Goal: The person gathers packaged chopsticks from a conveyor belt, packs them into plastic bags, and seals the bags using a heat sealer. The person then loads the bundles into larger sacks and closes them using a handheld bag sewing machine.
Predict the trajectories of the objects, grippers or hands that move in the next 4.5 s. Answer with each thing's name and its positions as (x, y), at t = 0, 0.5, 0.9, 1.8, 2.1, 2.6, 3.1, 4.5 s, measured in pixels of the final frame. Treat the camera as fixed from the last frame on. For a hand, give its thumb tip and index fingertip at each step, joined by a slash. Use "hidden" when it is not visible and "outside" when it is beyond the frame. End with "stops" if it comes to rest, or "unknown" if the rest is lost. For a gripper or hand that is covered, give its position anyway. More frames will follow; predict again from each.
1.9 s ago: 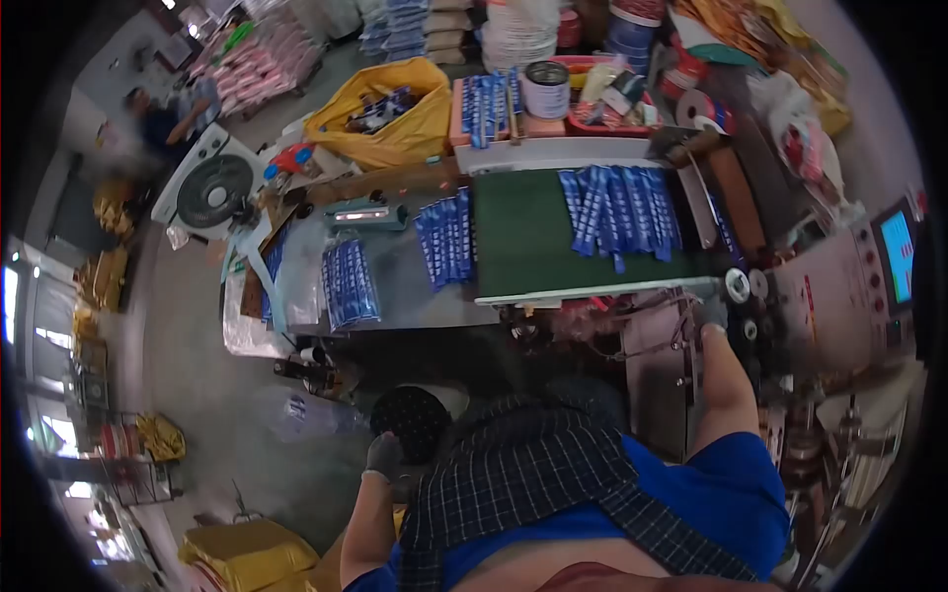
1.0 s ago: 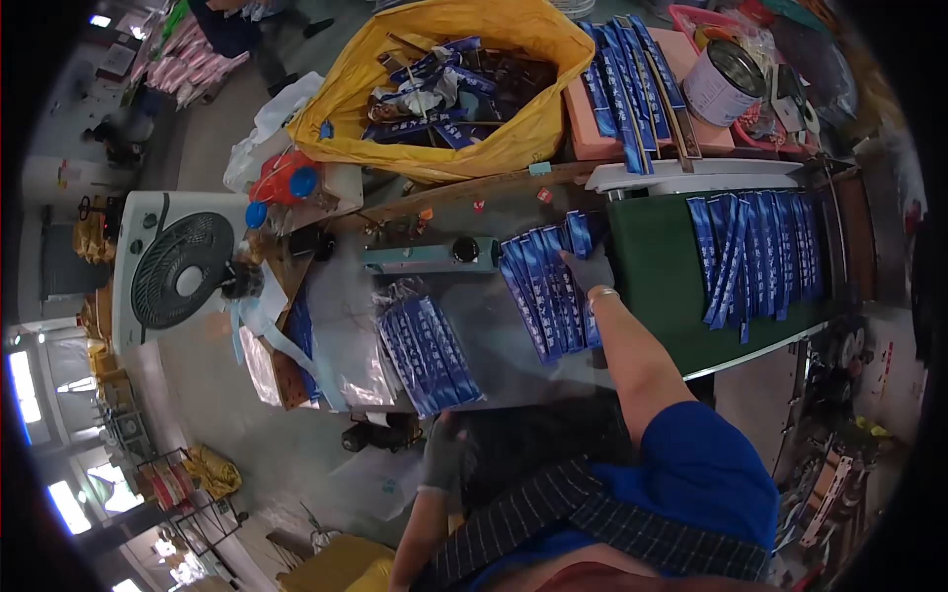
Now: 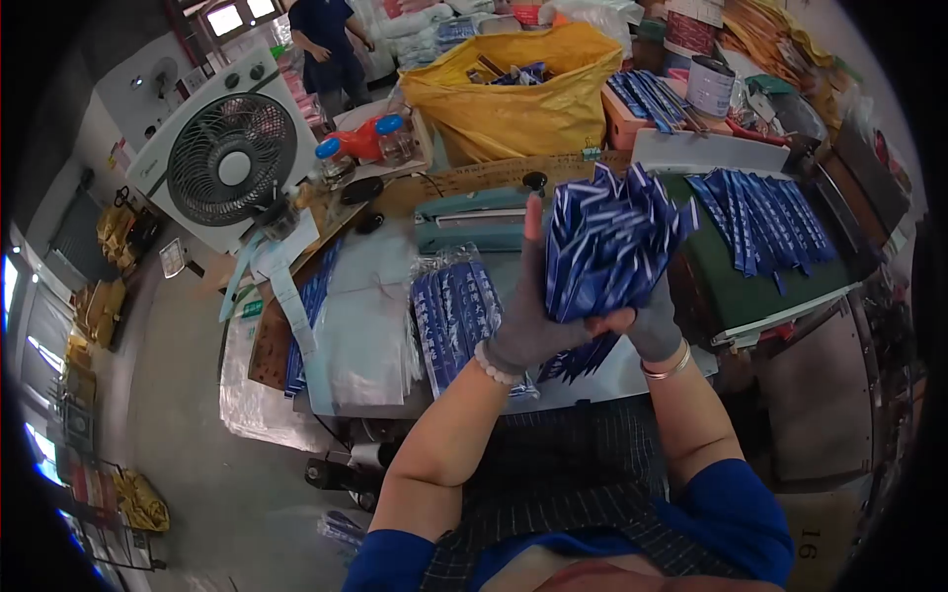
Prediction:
bundle of blue wrapped chopsticks: (604, 266) (557, 359) (503, 414) (492, 419) (495, 420) (519, 415) (524, 430) (575, 317)
clear plastic bag: hidden hidden hidden (340, 342) (375, 363) (402, 370) (420, 373) (572, 296)
left hand: (604, 330)/(537, 207) (570, 341)/(561, 290) (470, 370)/(504, 352) (300, 327)/(310, 329) (408, 372)/(413, 367) (436, 368)/(437, 363) (476, 353)/(472, 349) (580, 349)/(531, 246)
right hand: (601, 328)/(624, 213) (563, 307)/(557, 253) (465, 343)/(440, 348) (437, 353)/(415, 336) (441, 350)/(427, 347) (477, 341)/(464, 339) (476, 346)/(448, 319) (603, 275)/(605, 253)

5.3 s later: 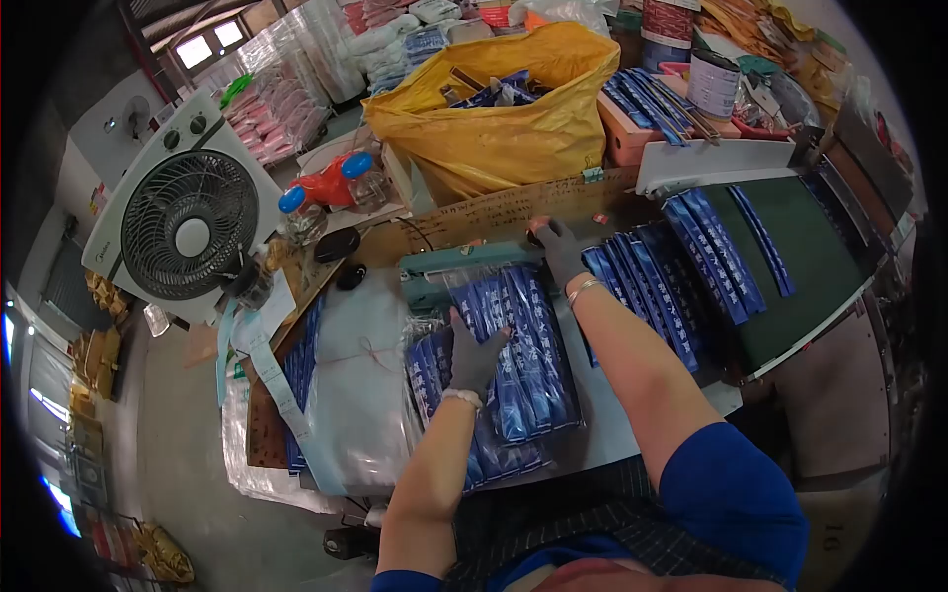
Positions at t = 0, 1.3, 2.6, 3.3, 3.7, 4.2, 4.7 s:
bundle of blue wrapped chopsticks: (667, 284) (634, 302) (565, 535) (495, 550) (489, 566) (548, 558) (590, 509)
clear plastic bag: hidden hidden hidden (371, 438) (345, 461) (417, 456) (571, 442)
left hand: (508, 332)/(465, 305) (617, 297)/(572, 288) (572, 463)/(597, 443) (355, 458)/(351, 455) (341, 450)/(350, 442) (382, 436)/(391, 429) (598, 559)/(613, 534)
right hand: (535, 229)/(531, 228) (636, 264)/(672, 254) (591, 444)/(556, 385) (475, 427)/(476, 444) (447, 457)/(420, 437) (529, 435)/(501, 433) (624, 505)/(619, 459)

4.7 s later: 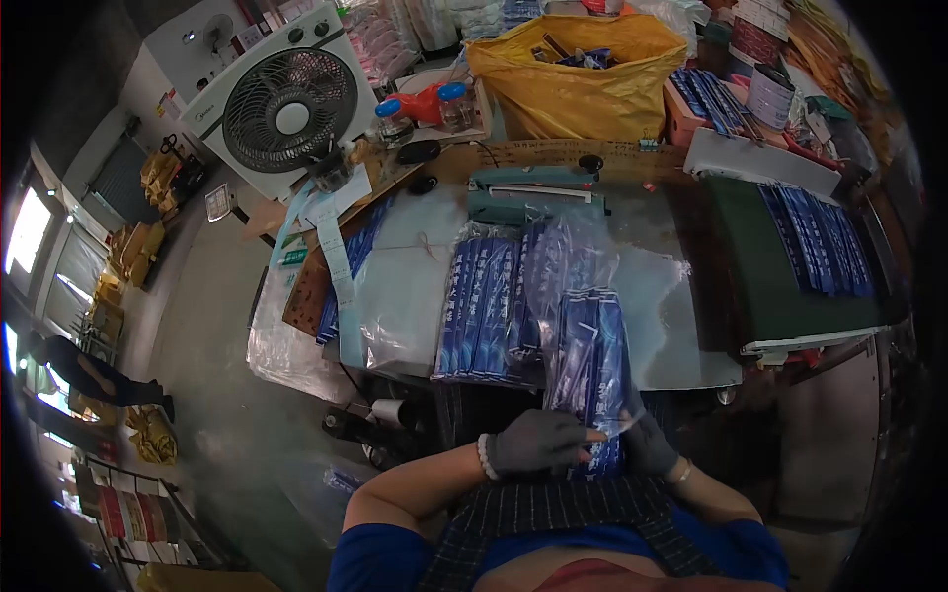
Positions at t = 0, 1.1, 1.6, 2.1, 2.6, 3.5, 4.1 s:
bundle of blue wrapped chopsticks: (590, 377) (686, 310) (574, 320) (547, 264) (559, 265) (328, 464) (345, 510)
clear plastic bag: (584, 333) (701, 301) (577, 303) (546, 257) (555, 256) (314, 459) (341, 508)
large translucent plastic sack: (326, 491) (326, 491) (326, 491) (326, 491) (326, 491) (326, 491) (334, 510)
left hand: (583, 455)/(602, 432) (688, 279)/(688, 257) (569, 304)/(566, 276) (534, 239)/(526, 242) (553, 292)/(519, 286) (388, 525)/(411, 512) (396, 533)/(396, 522)
right hand: (617, 415)/(621, 373) (756, 290)/(760, 238) (609, 180)/(610, 186) (590, 165)/(589, 171) (598, 218)/(598, 213) (355, 457)/(356, 431) (378, 513)/(375, 504)

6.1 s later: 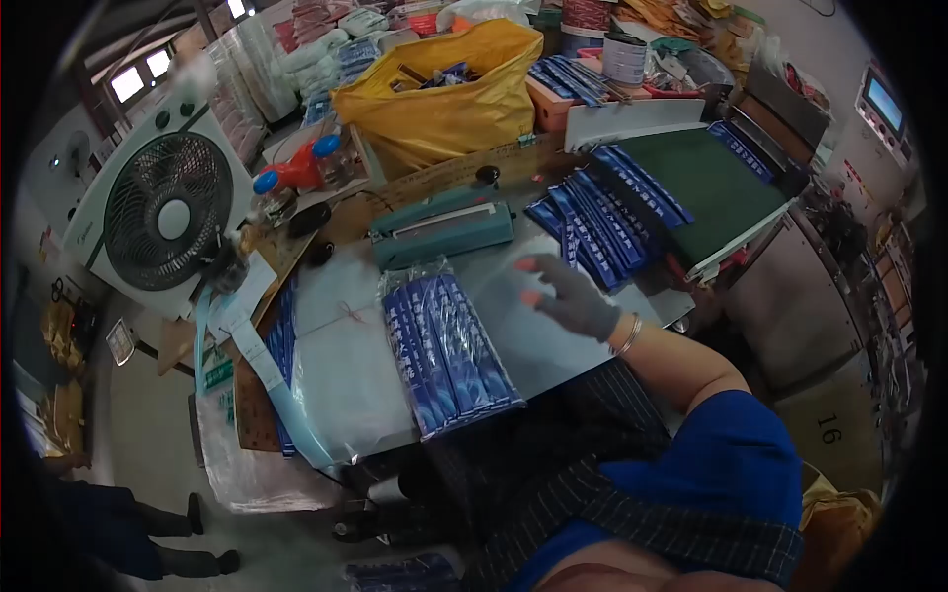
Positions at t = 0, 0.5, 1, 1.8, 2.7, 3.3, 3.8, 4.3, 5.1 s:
bundle of blue wrapped chopsticks: (604, 219) (586, 231) (570, 237) (566, 330) (560, 269) (537, 400) (528, 413) (514, 417) (558, 399)
clear plastic bag: hidden hidden hidden hidden hidden hidden (353, 394) (384, 358) (447, 365)
left hand: (306, 532)/(303, 527) (439, 388)/(415, 369) (573, 241)/(535, 240) (571, 296)/(514, 303) (566, 289)/(535, 244) (486, 406)/(477, 385) (350, 428)/(347, 428) (414, 370)/(407, 374) (387, 362)/(403, 355)
right hand: (527, 301)/(521, 268) (589, 221)/(612, 187) (585, 206)/(600, 201) (570, 289)/(556, 297) (557, 254)/(531, 190) (503, 324)/(485, 341) (480, 342)/(470, 352) (440, 373)/(410, 375) (497, 333)/(477, 334)

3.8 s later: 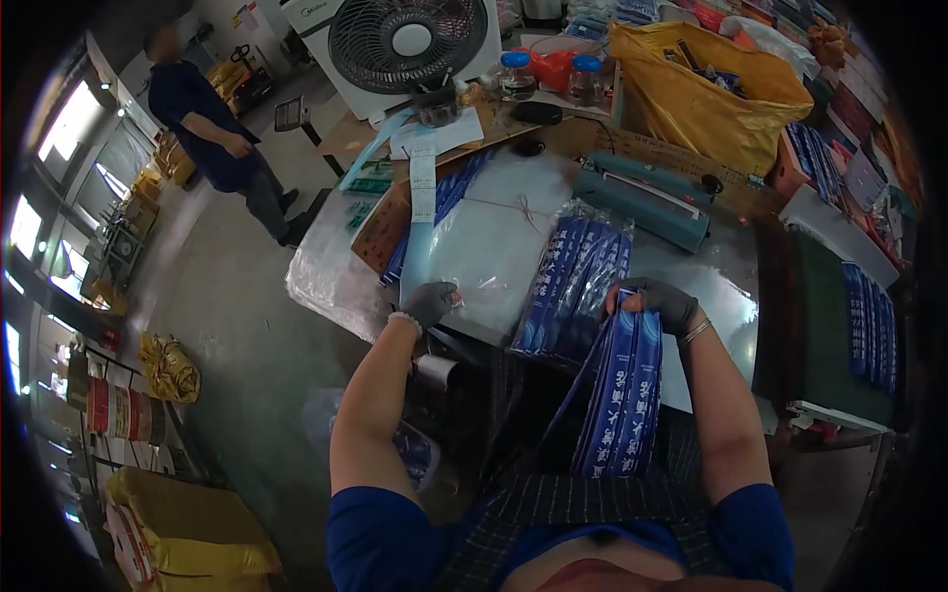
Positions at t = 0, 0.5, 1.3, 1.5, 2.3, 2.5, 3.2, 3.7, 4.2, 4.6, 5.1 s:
bundle of blue wrapped chopsticks: (619, 392) (611, 385) (642, 404) (667, 398) (671, 385) (666, 351) (776, 325) (775, 339) (652, 286) (636, 255) (642, 266)
clear plastic bag: (481, 274) (542, 261) (581, 307) (579, 296) (658, 348) (657, 335) (748, 311) (753, 334) (641, 283) (624, 255) (633, 260)
left hand: (457, 298)/(453, 296) (558, 289)/(550, 288) (537, 267)/(554, 272) (529, 241)/(541, 253) (661, 395)/(659, 390) (672, 432)/(678, 420) (726, 236)/(734, 223) (747, 340)/(777, 316) (648, 265)/(647, 251) (618, 244)/(596, 222) (606, 302)/(562, 276)
right hand: (626, 308)/(609, 311) (579, 306)/(551, 290) (638, 314)/(620, 303) (670, 319)/(649, 311) (695, 437)/(699, 386) (656, 434)/(682, 382) (804, 335)/(817, 332) (764, 333)/(766, 305) (705, 156)/(707, 166) (707, 187)/(705, 189) (663, 288)/(648, 290)

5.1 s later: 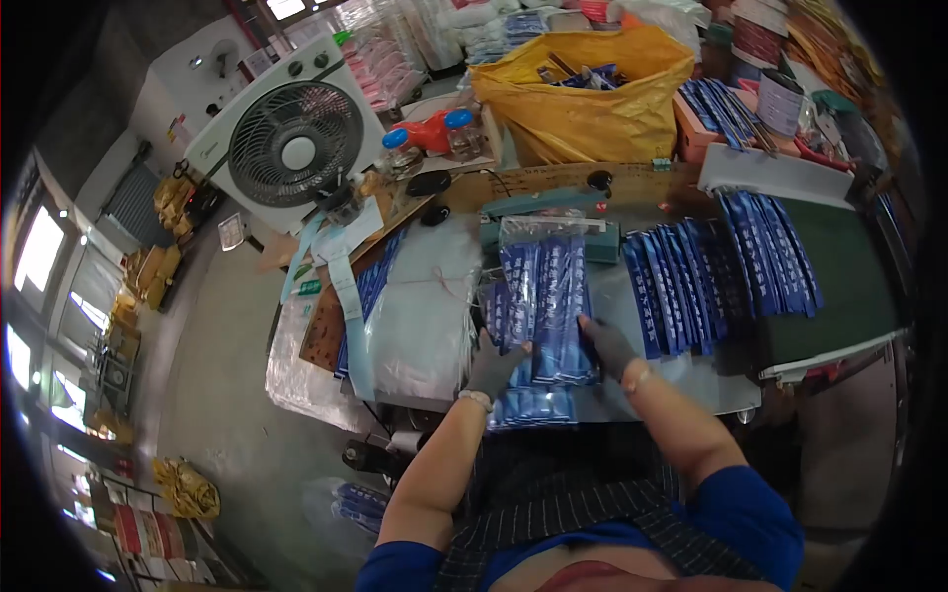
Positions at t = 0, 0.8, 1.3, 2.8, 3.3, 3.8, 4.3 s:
bundle of blue wrapped chopsticks: (545, 303) (399, 439) (345, 509) hidden hidden hidden hidden
clear plastic bag: (545, 296) (389, 429) (343, 508) hidden hidden hidden hidden
bagged pack of blue chopsticks: (521, 388) (395, 468) (357, 520) hidden hidden hidden hidden
large translucent plastic sack: (353, 506) (353, 506) (361, 539) (337, 564) (342, 564) (341, 579) (338, 580)
handheld bag sewing machine: (379, 453) (379, 453) (379, 453) (379, 453) (375, 467) (321, 507) (330, 519)
left hand: (527, 346)/(486, 331) (396, 540)/(424, 508) (407, 547)/(405, 533) (369, 536)/(352, 532) (356, 526)/(342, 521) (357, 520)/(353, 518) outside
right hand: (580, 314)/(571, 318) (469, 496)/(444, 450) (349, 519)/(355, 505) (336, 518)/(340, 518) (376, 486)/(373, 477) (332, 526)/(318, 518) (336, 535)/(335, 534)

